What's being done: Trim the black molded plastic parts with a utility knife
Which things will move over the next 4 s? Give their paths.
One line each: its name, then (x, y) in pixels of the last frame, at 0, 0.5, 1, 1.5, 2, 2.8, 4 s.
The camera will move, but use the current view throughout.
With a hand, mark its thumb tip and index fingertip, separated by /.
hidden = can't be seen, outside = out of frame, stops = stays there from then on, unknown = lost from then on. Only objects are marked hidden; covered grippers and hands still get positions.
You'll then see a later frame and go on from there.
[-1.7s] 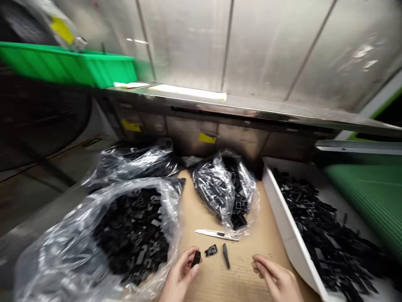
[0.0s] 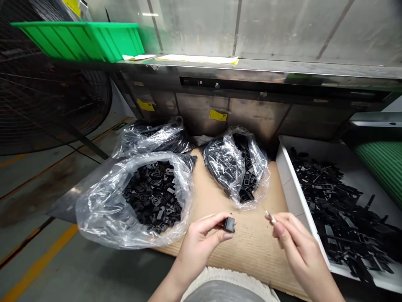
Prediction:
white utility knife: (274, 221) (255, 233) (257, 232) (265, 229) (263, 214) (259, 221) (260, 235)
blocky black plastic part: (229, 224) (231, 225) (233, 221) (233, 215) (240, 228) (240, 224) (238, 228)
left hand: (233, 233)/(237, 226) (233, 232)/(242, 219) (237, 225)/(243, 216) (236, 221)/(239, 214) (244, 233)/(249, 228) (244, 231)/(252, 216) (243, 235)/(241, 215)
right hand: (275, 227)/(263, 218) (249, 229)/(240, 228) (246, 231)/(235, 236) (264, 233)/(252, 218) (262, 217)/(252, 213) (243, 224)/(238, 218) (243, 232)/(236, 224)

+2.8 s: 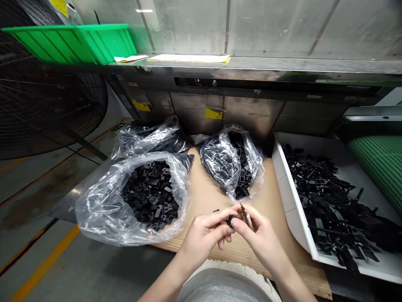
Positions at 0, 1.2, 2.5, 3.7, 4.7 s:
white utility knife: (246, 217) (246, 230) (251, 228) (253, 239) (258, 235)
left hand: (234, 227)/(242, 213) (232, 231)/(231, 212) (230, 223)/(241, 219) stops
right hand: (232, 220)/(229, 214) (232, 228)/(226, 220) (252, 235)/(241, 224) (245, 239)/(234, 236) (258, 239)/(246, 224)

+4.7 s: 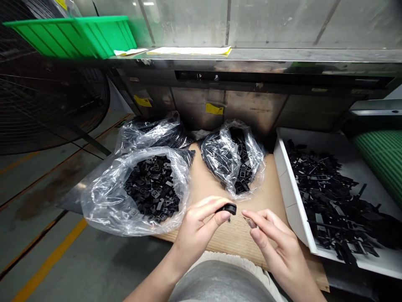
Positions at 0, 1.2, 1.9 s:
blocky black plastic part: (229, 209) (240, 222) (238, 224)
left hand: (229, 214)/(236, 213) (232, 223)/(246, 214) (230, 222)/(243, 217)
right hand: (255, 230)/(243, 216) (256, 222)/(256, 242) (249, 220)/(250, 241)

